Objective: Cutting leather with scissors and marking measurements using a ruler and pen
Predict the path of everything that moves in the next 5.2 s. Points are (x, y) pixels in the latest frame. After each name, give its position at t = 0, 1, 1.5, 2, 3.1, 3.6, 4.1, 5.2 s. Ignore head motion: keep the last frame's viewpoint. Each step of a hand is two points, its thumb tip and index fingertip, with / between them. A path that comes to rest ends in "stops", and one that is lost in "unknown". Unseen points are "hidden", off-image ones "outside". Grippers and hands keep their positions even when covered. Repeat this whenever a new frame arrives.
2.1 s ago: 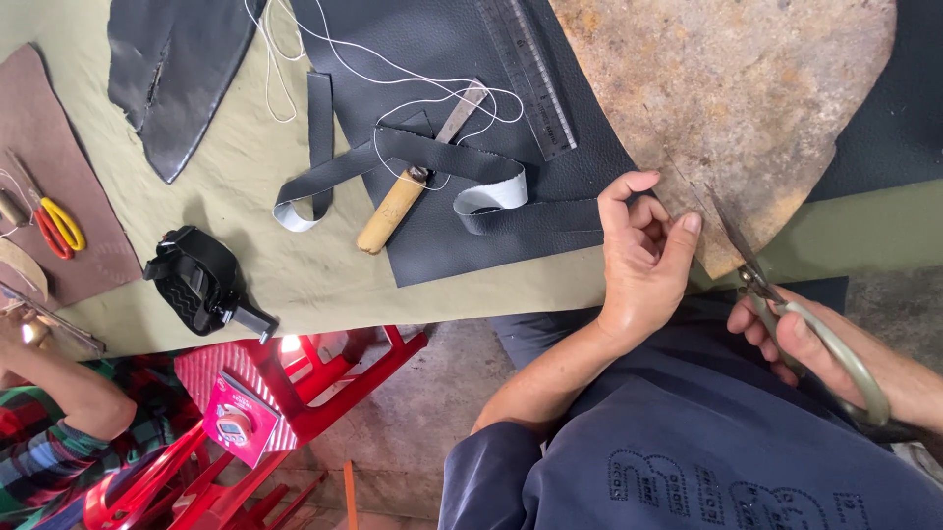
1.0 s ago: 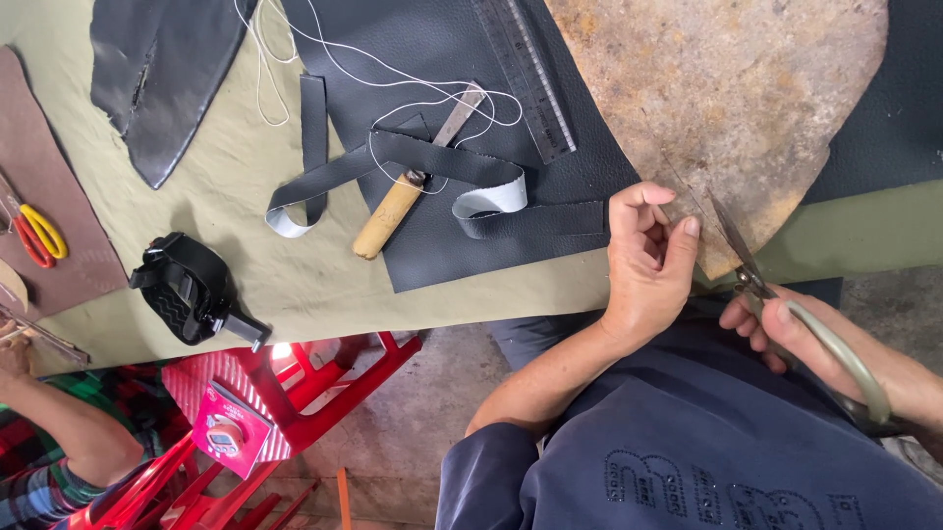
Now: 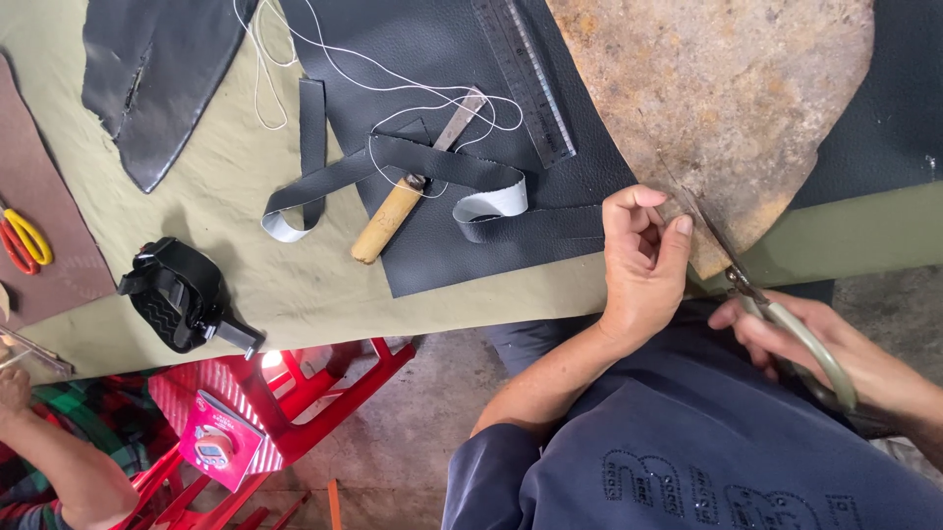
large metal scissors: (756, 299) (786, 302) (764, 297) (750, 301) (821, 355) (796, 338) (783, 314) (791, 315)
mottled tan leather sheet: (718, 100) (722, 103) (713, 103) (715, 107) (770, 122) (770, 115) (780, 128) (756, 136)
left hand: (684, 222)/(660, 203) (694, 225)/(670, 206) (685, 223)/(665, 209) (679, 226)/(659, 211) (917, 275)/(915, 259) (923, 253)/(889, 240) (717, 234)/(690, 208) (714, 242)/(684, 202)
right hand: (742, 322)/(710, 330) (845, 323)/(764, 354) (735, 296)/(760, 331) (722, 308)/(741, 331) (759, 333)/(759, 318) (748, 333)/(746, 301) (744, 335)/(762, 341) (799, 324)/(738, 342)

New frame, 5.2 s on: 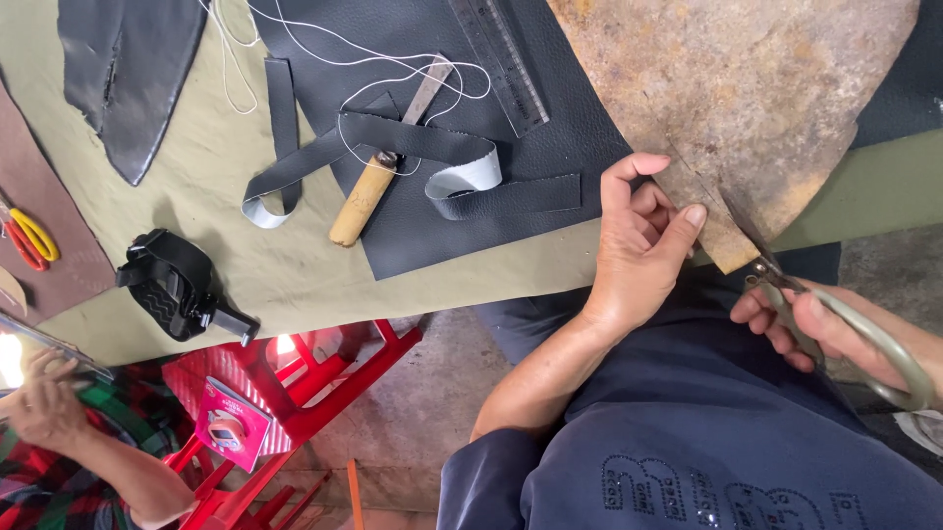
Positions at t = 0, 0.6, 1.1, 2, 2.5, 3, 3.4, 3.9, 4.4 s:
large metal scissors: (791, 287) (780, 283) (772, 286) (785, 284) (787, 292) (773, 276) (772, 276) (763, 271) (747, 270)
mottled tan leather sheet: (738, 91) (717, 93) (710, 103) (753, 93) (751, 104) (735, 95) stops
left hand: (697, 212)/(663, 170) (698, 223)/(677, 196) (682, 222)/(657, 199) (667, 137)/(645, 92) (668, 141)/(640, 98) (691, 186)/(676, 148) (677, 180)/(670, 153) (678, 177)/(673, 161) (667, 175)/(665, 163)
right hand: (799, 296)/(736, 317) (762, 291)/(743, 318) (771, 328)/(738, 308) (807, 338)/(742, 321) (771, 352)/(745, 327) (788, 319)/(730, 312) (820, 299)/(733, 310) (761, 280)/(737, 308) (734, 271)/(733, 313)

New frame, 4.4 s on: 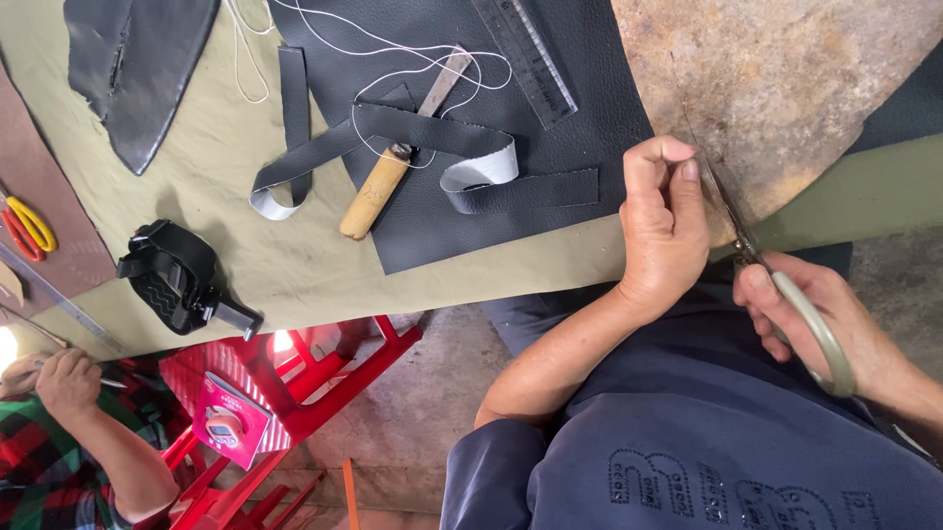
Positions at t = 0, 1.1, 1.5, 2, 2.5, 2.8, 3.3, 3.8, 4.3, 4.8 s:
mottled tan leather sheet: (760, 82) (755, 78) (767, 81) (764, 78) (769, 79) (765, 81) (763, 90) (761, 92) (753, 92) (786, 90)
left hand: (686, 170)/(684, 157) (682, 171)/(683, 162) (688, 165)/(689, 160) (692, 173)/(695, 163) (695, 175)/(698, 165) (694, 179)/(695, 167) (701, 191)/(701, 182) (694, 195)/(695, 183) (664, 211)/(648, 169) (703, 158)/(669, 117)
right hand: (748, 268)/(745, 311) (741, 276)/(741, 312) (735, 283)/(732, 314) (720, 285)/(741, 305) (726, 289)/(740, 308) (722, 289)/(732, 302) (734, 276)/(747, 319) (729, 293)/(736, 313) (721, 290)/(734, 307) (761, 305)/(765, 332)

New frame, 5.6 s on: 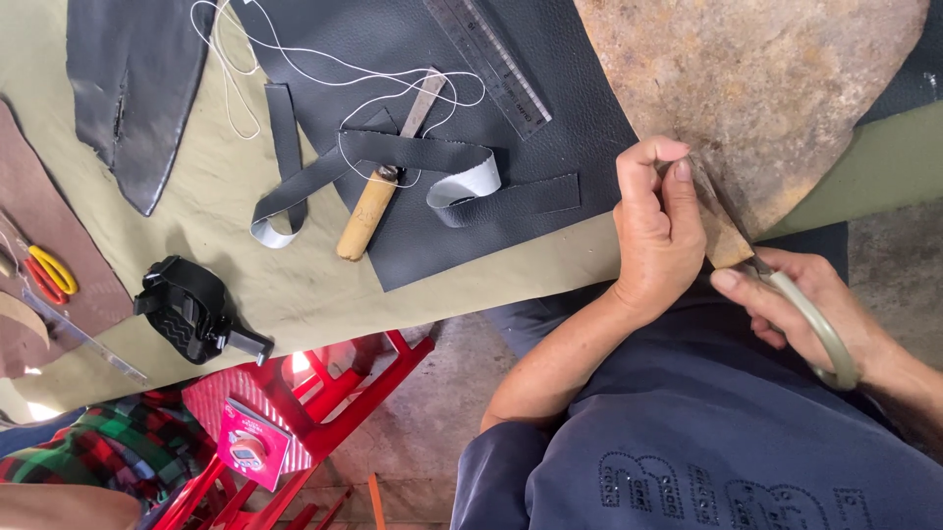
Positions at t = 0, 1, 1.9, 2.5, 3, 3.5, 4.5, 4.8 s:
large metal scissors: (766, 274) (761, 260) (752, 271) (746, 259) (752, 264) (740, 259) (740, 266) (749, 278)
mottled tan leather sheet: (750, 91) (749, 83) (743, 82) (747, 78) (748, 82) (746, 79) (743, 82) (730, 92)
left hand: (680, 170)/(677, 155) (680, 179)/(670, 160) (679, 182)/(669, 167) (671, 177)/(640, 139) (684, 184)/(662, 161) (670, 170)/(647, 141) (655, 170)/(622, 154) (660, 185)/(639, 167)
right hand: (719, 279)/(746, 298) (761, 272)/(713, 289) (711, 283)/(748, 299) (758, 284)/(690, 281) (726, 265)/(731, 304) (742, 290)/(698, 286) (729, 299)/(742, 315) (772, 317)/(736, 319)

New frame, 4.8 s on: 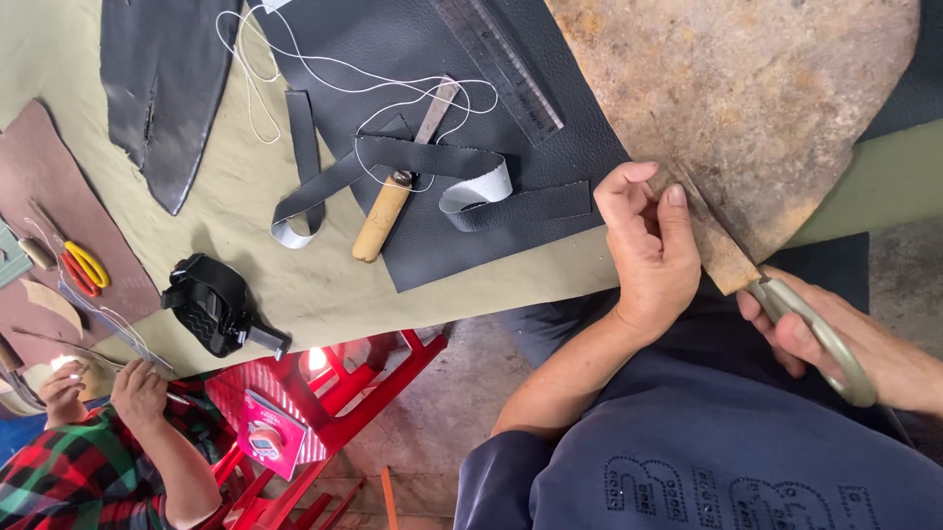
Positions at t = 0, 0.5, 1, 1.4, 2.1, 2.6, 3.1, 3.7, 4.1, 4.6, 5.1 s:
left hand: (672, 193)/(652, 175) (666, 175)/(657, 216) (676, 187)/(655, 230) (672, 185)/(664, 231) (668, 182)/(664, 223) (680, 189)/(668, 234) (681, 194)/(667, 240) (695, 205)/(681, 248) (698, 203)/(677, 250) (694, 201)/(675, 246) (689, 197)/(669, 236)
right hand: (785, 328)/(749, 328) (763, 324)/(734, 321) (757, 291)/(774, 324) (778, 317)/(722, 311) (766, 306)/(712, 307) (768, 297)/(722, 310) (726, 281)/(744, 315) (753, 318)/(794, 348) (733, 321)/(784, 345) (738, 317)/(774, 336) (761, 311)/(768, 338)

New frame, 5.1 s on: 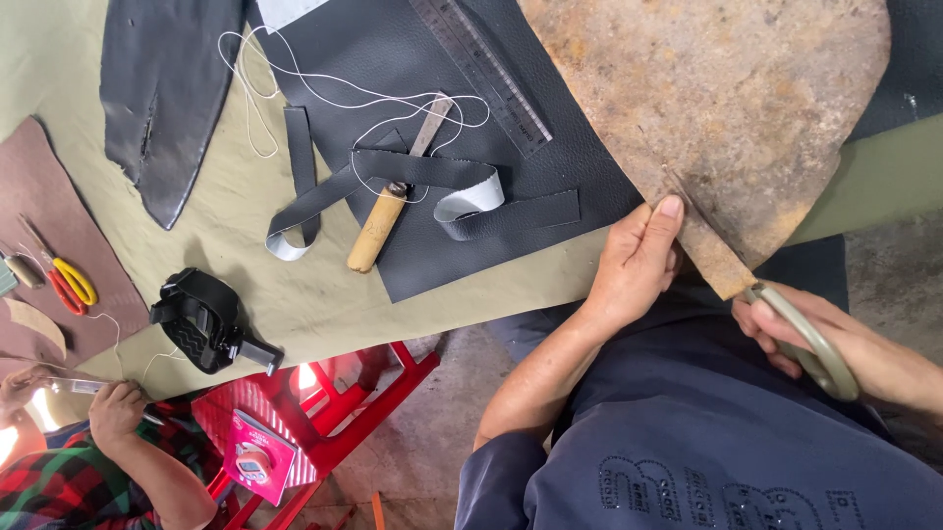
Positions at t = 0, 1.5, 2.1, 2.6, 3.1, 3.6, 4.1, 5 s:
large metal scissors: (757, 291) (770, 281) (776, 291) (771, 283) (779, 276) (800, 285) (790, 295) (791, 289)
left hand: (673, 203)/(656, 242) (661, 191)/(651, 229) (673, 192)/(666, 232) (657, 190)/(659, 222) (669, 199)/(664, 234) (679, 199)/(674, 235) stops
right hand: (746, 312)/(755, 339) (728, 298)/(733, 308) (742, 309)/(770, 332) (739, 308)/(760, 323) (740, 281)/(766, 326) (810, 316)/(786, 325) (750, 353)/(778, 335) (745, 316)/(776, 338)

